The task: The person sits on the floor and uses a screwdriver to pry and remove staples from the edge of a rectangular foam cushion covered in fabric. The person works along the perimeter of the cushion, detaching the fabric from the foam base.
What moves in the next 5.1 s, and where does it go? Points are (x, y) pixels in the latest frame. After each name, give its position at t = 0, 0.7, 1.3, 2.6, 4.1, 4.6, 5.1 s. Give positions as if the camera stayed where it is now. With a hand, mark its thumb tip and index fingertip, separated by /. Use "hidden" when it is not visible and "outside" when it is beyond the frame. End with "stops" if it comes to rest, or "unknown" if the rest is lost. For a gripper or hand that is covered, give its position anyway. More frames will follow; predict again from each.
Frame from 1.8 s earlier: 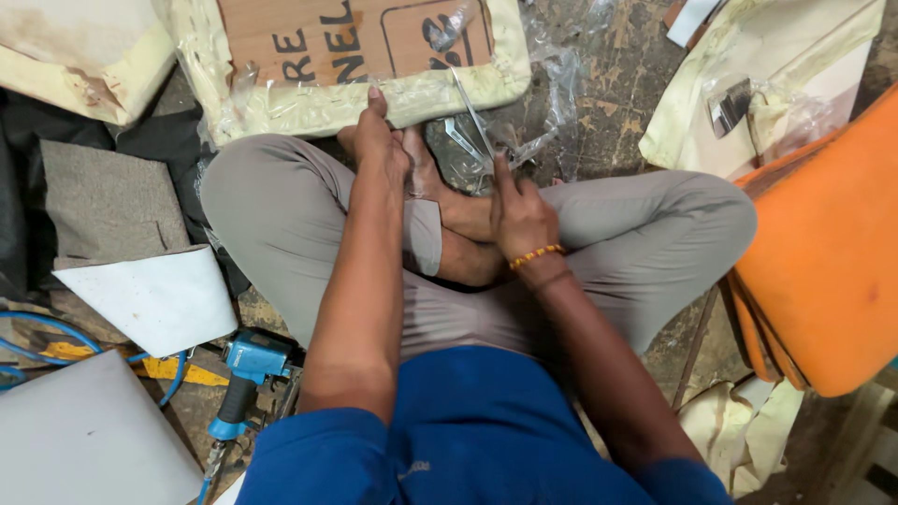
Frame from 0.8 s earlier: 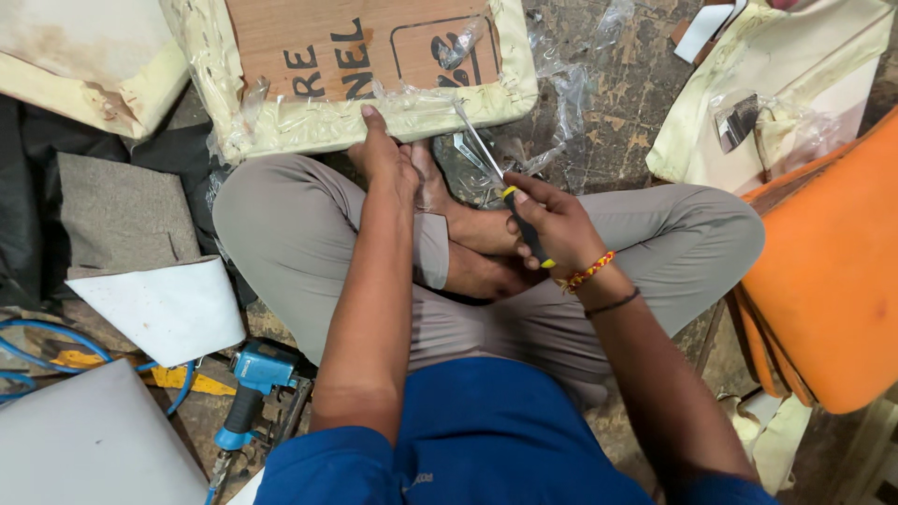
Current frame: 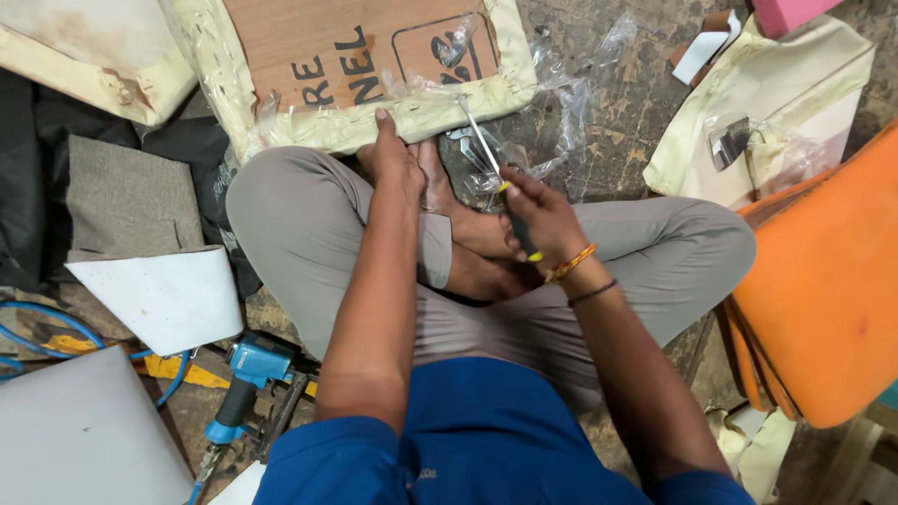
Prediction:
yellow and black screwdriver: (500, 178) (490, 129) (505, 159) (492, 153) (474, 171) (489, 164) (458, 158)
cream fabric cushion with printed wooden back: (358, 36) (354, 31) (357, 30) (355, 30) (357, 25) (357, 32) (346, 18)
left hand: (383, 110)/(379, 108) (384, 108)/(383, 103) (426, 123)/(390, 112) (417, 91)/(402, 97) (417, 96)/(397, 99) (406, 94)/(399, 103) (405, 94)/(400, 99)
right hand: (513, 192)/(503, 173) (500, 169)/(495, 137) (516, 194)/(509, 158) (503, 176)/(497, 155) (480, 192)/(478, 168) (496, 170)/(490, 157) (464, 184)/(468, 156)

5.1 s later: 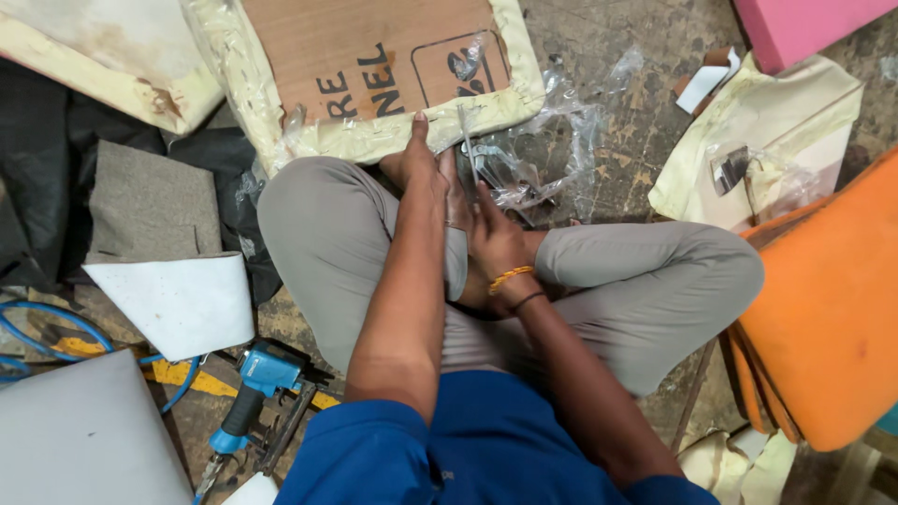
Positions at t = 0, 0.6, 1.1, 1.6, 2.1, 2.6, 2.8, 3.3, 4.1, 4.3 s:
yellow and black screwdriver: (474, 177) (472, 184) (509, 170) (517, 180) (508, 173) (487, 183) (481, 189) (500, 180) (475, 173) (491, 180)
cream fabric cushion with printed wooden back: (370, 42) (381, 54) (373, 29) (401, 43) (402, 49) (396, 53) (393, 47) (401, 43) (406, 58) (404, 54)
left hand: (423, 115)/(417, 119) (422, 115)/(410, 117) (428, 112)/(419, 115) (459, 125)/(435, 122) (462, 127)/(440, 125) (450, 124)/(429, 124) (451, 124)/(428, 126) (446, 117)/(443, 119) stops
right hand: (479, 202)/(484, 175) (471, 194)/(467, 176) (532, 176)/(504, 165) (535, 214)/(527, 183) (525, 204)/(515, 177) (496, 210)/(493, 189) (503, 198)/(496, 182) (509, 205)/(507, 180) (475, 202)/(479, 173) (501, 193)/(487, 179)

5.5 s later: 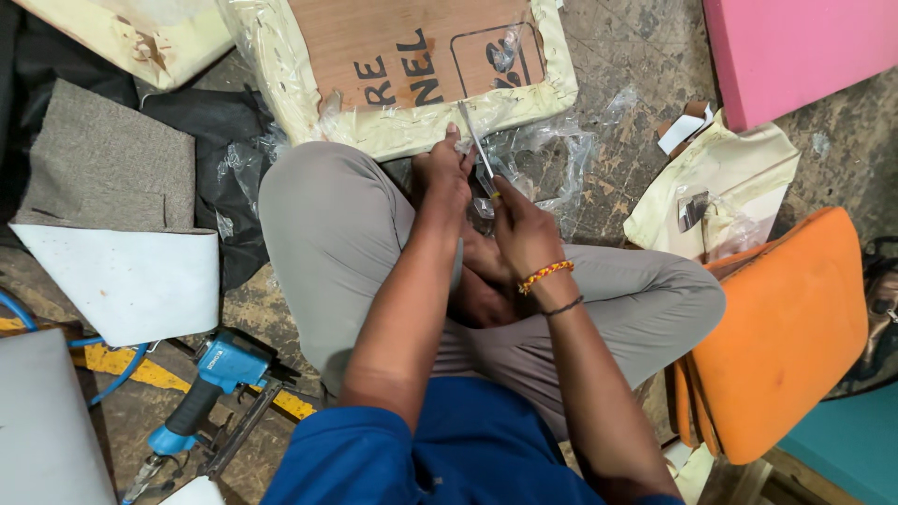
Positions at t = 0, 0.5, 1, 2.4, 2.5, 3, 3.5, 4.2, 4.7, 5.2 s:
yellow and black screwdriver: (491, 180) (484, 176) (475, 175) (493, 184) (492, 184) (481, 186) (498, 191) (513, 170) (497, 177) (512, 187)
left hand: (453, 123)/(452, 131) (453, 122)/(449, 124) (449, 117)/(446, 124) (437, 122)/(438, 122) (428, 119)/(439, 122) (433, 111)/(439, 121) (411, 111)/(446, 120) (421, 116)/(441, 116) (423, 119)/(441, 120) (425, 122)/(438, 123)
right hand: (495, 202)/(496, 177) (489, 208)/(489, 183) (477, 208)/(478, 184) (500, 213)/(499, 183) (497, 210)/(497, 182) (498, 202)/(480, 184) (507, 220)/(507, 191) (523, 195)/(520, 168) (506, 210)/(506, 180) (513, 207)/(516, 201)

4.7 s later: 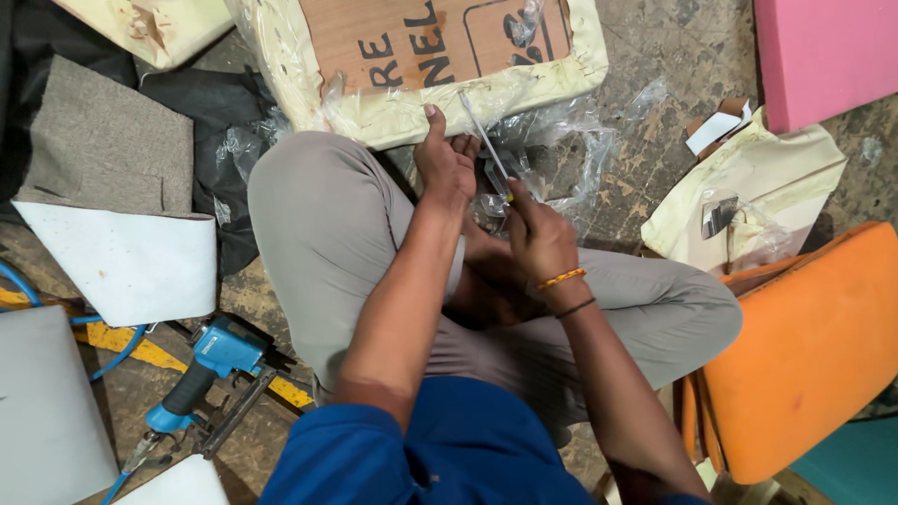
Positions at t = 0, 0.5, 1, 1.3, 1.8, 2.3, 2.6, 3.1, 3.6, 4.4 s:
yellow and black screwdriver: (502, 174) (517, 185) (510, 167) (506, 155) (501, 187) (504, 178) (509, 184) (502, 175) (493, 174) (496, 163)
cream fabric cushion with printed wooden back: (434, 25) (435, 23) (433, 25) (429, 14) (435, 15) (434, 14) (439, 18) (436, 22) (423, 9) outside
right hand: (510, 210)/(512, 178) (517, 207)/(521, 200) (508, 191)/(525, 180) (510, 179)/(522, 165) (509, 220)/(510, 183) (512, 205)/(508, 177) (516, 207)/(513, 178) (508, 204)/(510, 172) (498, 205)/(505, 177) (503, 193)/(508, 167)

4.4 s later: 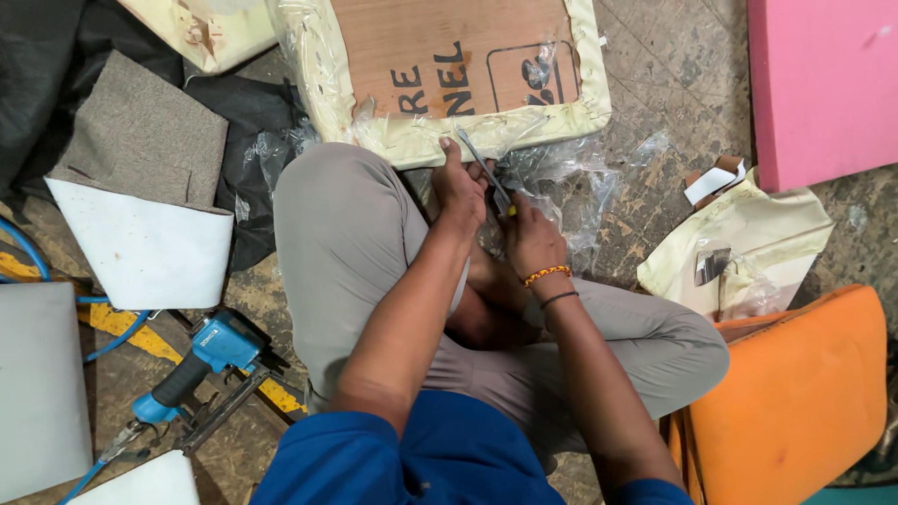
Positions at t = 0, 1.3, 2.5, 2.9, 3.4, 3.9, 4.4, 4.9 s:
yellow and black screwdriver: (502, 194) (517, 214) (494, 191) (501, 203) (504, 187) (500, 196) (500, 197) (507, 191)
left hand: (442, 134)/(467, 140) (443, 134)/(470, 135) (424, 138)/(466, 132) (428, 136)/(464, 142) (429, 138)/(464, 145) stops
right hand: (507, 222)/(514, 199) (513, 236)/(530, 222) (512, 223)/(506, 197) (507, 224)/(507, 200) (507, 212)/(517, 195) (503, 215)/(516, 206) (507, 211)/(514, 206) (515, 215)/(517, 194)

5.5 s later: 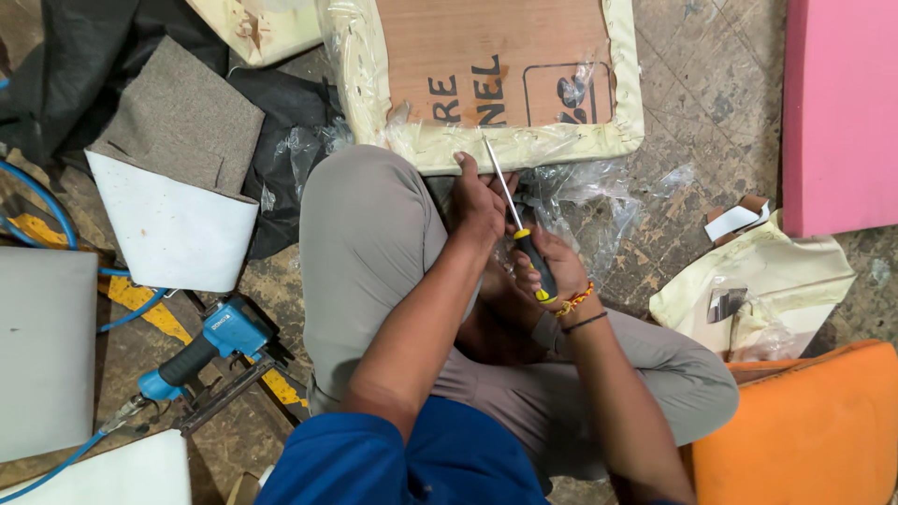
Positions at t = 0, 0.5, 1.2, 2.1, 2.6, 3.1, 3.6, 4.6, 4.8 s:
yellow and black screwdriver: (518, 222) (559, 228) (620, 294) (541, 263) (545, 259) (534, 261) (520, 265) stops
cream fabric cushion with printed wooden back: (494, 42) (496, 36) (507, 80) (522, 94) (527, 99) (530, 104) (526, 97) (524, 91) (523, 88)
left hand: (457, 153)/(490, 153) (467, 144)/(494, 148) (509, 184)/(520, 185) (499, 197)/(464, 143) (520, 215)/(496, 181) (515, 212)/(492, 178) (511, 214)/(491, 176) (508, 218)/(488, 179) (506, 216)/(484, 177)
right hand: (537, 227)/(512, 230) (550, 247)/(555, 233) (613, 308)/(621, 290) (546, 296)/(554, 259) (560, 297)/(555, 257) (549, 278)/(536, 258) (531, 285)/(521, 262) stops

